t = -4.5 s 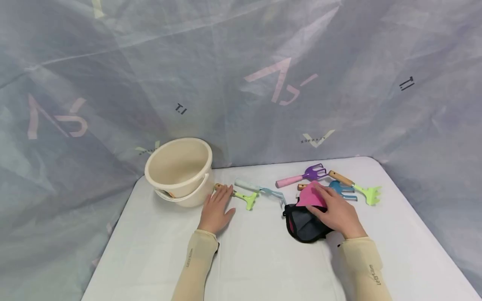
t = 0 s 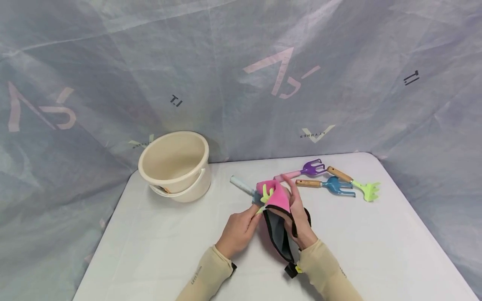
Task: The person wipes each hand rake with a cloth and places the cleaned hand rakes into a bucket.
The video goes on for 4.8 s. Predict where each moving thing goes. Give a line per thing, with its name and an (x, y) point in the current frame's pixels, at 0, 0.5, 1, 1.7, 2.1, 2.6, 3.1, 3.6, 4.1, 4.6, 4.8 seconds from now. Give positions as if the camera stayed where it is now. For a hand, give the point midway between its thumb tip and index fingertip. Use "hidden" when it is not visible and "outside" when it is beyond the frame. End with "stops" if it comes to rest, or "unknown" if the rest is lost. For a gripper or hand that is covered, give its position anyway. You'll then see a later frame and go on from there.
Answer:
green hand rake with wooden handle: (258, 212) (258, 211) (262, 219) (256, 220) (252, 215) (256, 218) (256, 219) (259, 221) (254, 220) (247, 202) (251, 202)
pink and gray cloth: (280, 216) (279, 217) (280, 219) (275, 217) (286, 214) (275, 222) (276, 222) (277, 224) (281, 218) (273, 219) (267, 223)
left hand: (259, 218) (259, 218) (264, 224) (261, 224) (254, 223) (257, 224) (258, 223) (260, 226) (255, 224) (250, 202) (250, 201)
right hand: (276, 190) (269, 200) (274, 196) (274, 201) (295, 187) (262, 209) (265, 206) (273, 198) (294, 184) (267, 197) (268, 198)

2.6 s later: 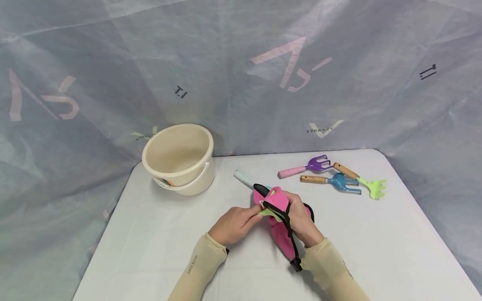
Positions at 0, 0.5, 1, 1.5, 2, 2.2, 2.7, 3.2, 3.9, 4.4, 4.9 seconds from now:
green hand rake with wooden handle: (260, 213) (260, 215) (263, 217) (258, 215) (252, 198) (256, 197) (254, 204) (252, 204) (263, 207) (259, 208) (270, 212)
left hand: (261, 219) (262, 219) (265, 221) (259, 219) (254, 197) (254, 197) (258, 209) (256, 209) (265, 210) (262, 210) (267, 215)
right hand: (266, 205) (271, 202) (278, 194) (300, 180) (272, 193) (272, 193) (281, 200) (285, 190) (280, 194) (283, 187) (280, 186)

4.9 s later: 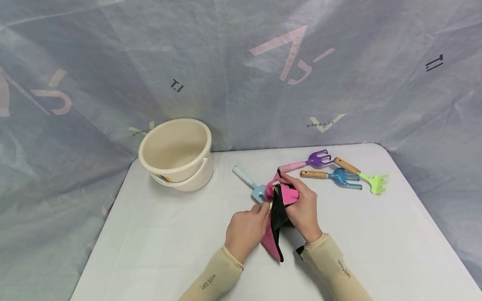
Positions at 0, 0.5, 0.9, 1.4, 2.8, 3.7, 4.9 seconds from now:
green hand rake with wooden handle: (270, 208) (268, 208) (262, 206) (256, 195) (263, 198) (260, 200) hidden
pink and gray cloth: (278, 214) (277, 215) (289, 209) (285, 209) (280, 216) (277, 217) (262, 210)
left hand: (267, 212) (267, 211) (264, 209) (263, 200) (265, 205) (261, 206) unknown
right hand: (280, 182) (280, 185) (304, 172) (299, 171) (281, 194) (271, 194) (263, 192)

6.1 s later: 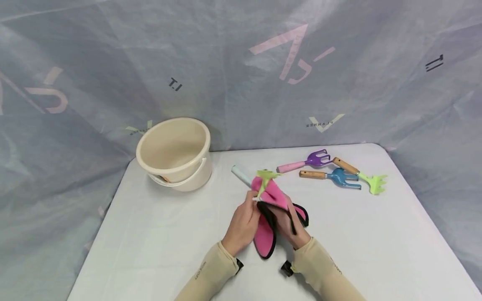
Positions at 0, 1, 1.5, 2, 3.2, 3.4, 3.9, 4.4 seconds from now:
green hand rake with wooden handle: (259, 195) (251, 193) (244, 197) (239, 211) (236, 203) (237, 206) (235, 202) hidden
pink and gray cloth: (272, 212) (269, 222) (269, 225) (256, 229) (254, 232) stops
left hand: (262, 201) (254, 186) (252, 190) (248, 205) (239, 191) (239, 198) (238, 191) (233, 185)
right hand: (262, 195) (260, 211) (250, 220) (253, 232) (249, 220) (253, 222) (246, 220) (248, 215)

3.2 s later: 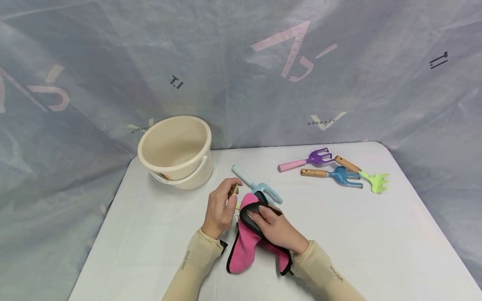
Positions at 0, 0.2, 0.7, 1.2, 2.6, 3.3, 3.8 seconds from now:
green hand rake with wooden handle: (236, 201) (238, 204) (236, 199) hidden (242, 202) (253, 206) (256, 203)
pink and gray cloth: (255, 230) (254, 230) (254, 231) (255, 233) (260, 234) (270, 227) (273, 224)
left hand: (240, 189) (240, 196) (239, 189) (234, 182) (232, 180) (241, 191) (243, 191)
right hand: (250, 217) (253, 219) (246, 218) (249, 213) (257, 210) (277, 203) (287, 192)

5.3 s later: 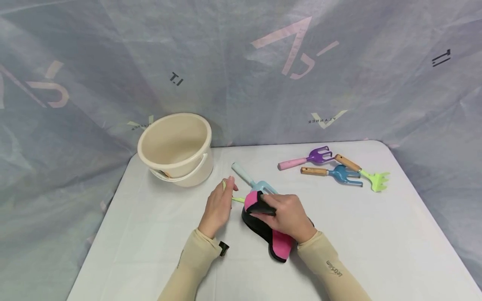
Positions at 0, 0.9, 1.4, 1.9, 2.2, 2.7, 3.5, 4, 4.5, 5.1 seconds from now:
green hand rake with wooden handle: (242, 201) (245, 207) (249, 210) (241, 190) (214, 166) (172, 146) (175, 154) (175, 162) (165, 160) (180, 158)
pink and gray cloth: (267, 224) (266, 240) (261, 237) (280, 215) (282, 213) (286, 210) stops
left hand: (236, 184) (248, 195) (236, 188) (218, 173) (190, 170) (154, 157) (161, 156) (172, 158) stops
right hand: (259, 208) (255, 221) (258, 211) (292, 185) (295, 181) (302, 176) (301, 174) stops

